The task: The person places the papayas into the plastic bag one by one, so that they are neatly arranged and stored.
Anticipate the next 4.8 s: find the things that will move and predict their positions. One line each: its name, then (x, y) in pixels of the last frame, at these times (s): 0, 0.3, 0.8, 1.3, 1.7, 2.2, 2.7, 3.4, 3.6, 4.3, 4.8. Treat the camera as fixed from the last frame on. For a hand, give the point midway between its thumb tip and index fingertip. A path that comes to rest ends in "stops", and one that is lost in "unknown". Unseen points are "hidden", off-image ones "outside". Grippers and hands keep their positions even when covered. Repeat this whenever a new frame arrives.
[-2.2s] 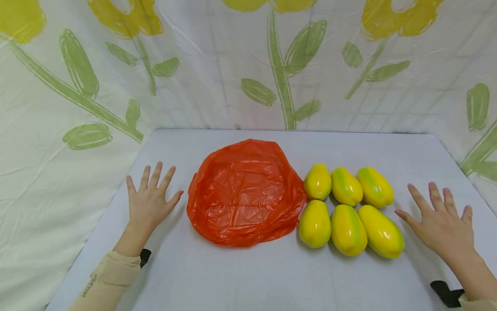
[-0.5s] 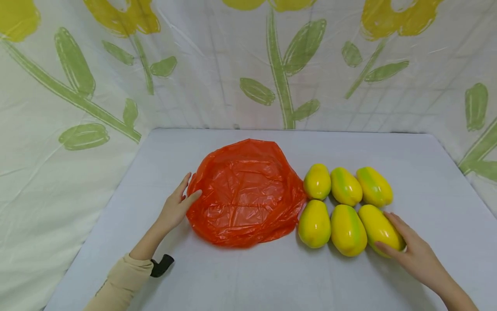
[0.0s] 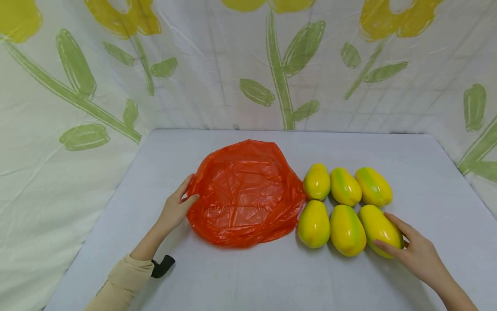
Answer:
yellow-green papaya: (381, 231) (382, 231) (387, 226) (391, 214) (384, 205) (354, 195) (323, 181) (288, 176) (280, 176) (251, 176) (238, 174)
right hand: (378, 225) (380, 225) (386, 219) (392, 207) (384, 201) (357, 190) (323, 176) (285, 170) (277, 170) (247, 170) (235, 168)

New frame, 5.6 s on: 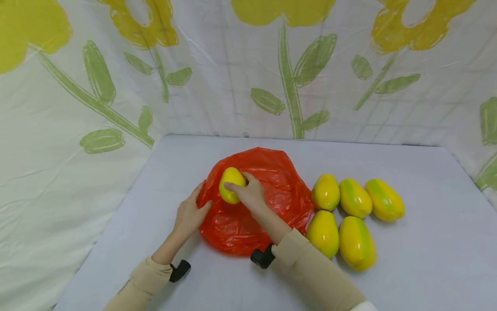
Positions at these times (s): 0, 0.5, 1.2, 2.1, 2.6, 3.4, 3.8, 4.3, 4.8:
right hand: (232, 177) (231, 174) (230, 173) (226, 173) (230, 174) (240, 164) (246, 167) (274, 191) (324, 212)

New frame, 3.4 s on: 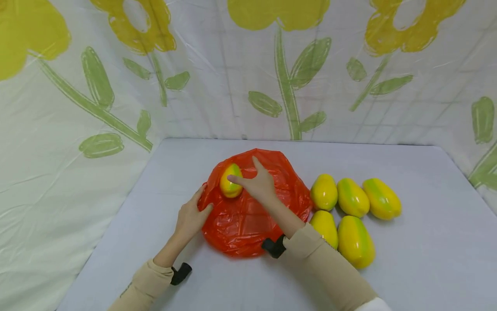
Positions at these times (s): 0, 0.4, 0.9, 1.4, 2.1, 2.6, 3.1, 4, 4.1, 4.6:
right hand: (239, 166) (245, 169) (272, 191) (321, 211) (365, 228) (360, 227) (356, 230) (353, 233) (354, 233) (358, 232)

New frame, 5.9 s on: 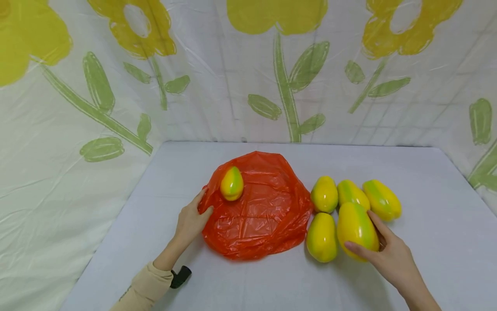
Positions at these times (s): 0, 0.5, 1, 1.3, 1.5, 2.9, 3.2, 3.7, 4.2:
yellow-green papaya: (358, 231) (349, 226) (332, 220) (325, 216) (322, 213) (272, 186) (269, 177) (265, 164) (262, 167)
right hand: (357, 223) (348, 220) (331, 213) (323, 210) (319, 207) (271, 179) (267, 170) (264, 158) (261, 161)

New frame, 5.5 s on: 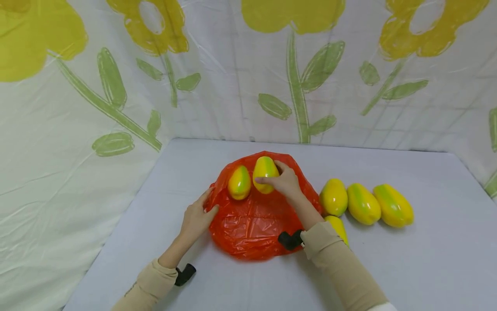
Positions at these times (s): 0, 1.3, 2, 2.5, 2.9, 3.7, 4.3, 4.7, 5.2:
right hand: (263, 169) (260, 176) (257, 175) (257, 175) (258, 174) (272, 167) (284, 185) (296, 197) (320, 218)

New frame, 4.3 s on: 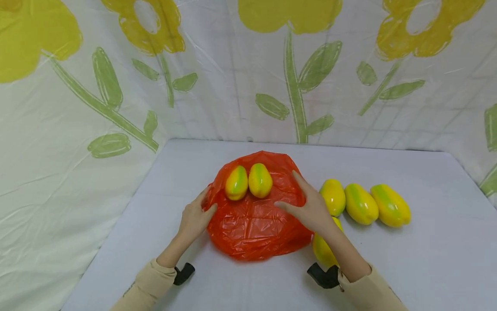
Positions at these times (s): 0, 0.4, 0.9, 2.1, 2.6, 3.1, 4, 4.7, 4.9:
yellow-green papaya: (325, 245) (325, 245) (325, 245) (329, 240) (330, 241) (330, 239) (333, 233) (327, 220) (324, 216)
right hand: (281, 185) (294, 197) (318, 218) (327, 232) (325, 234) (327, 234) (329, 232) (322, 218) (319, 213)

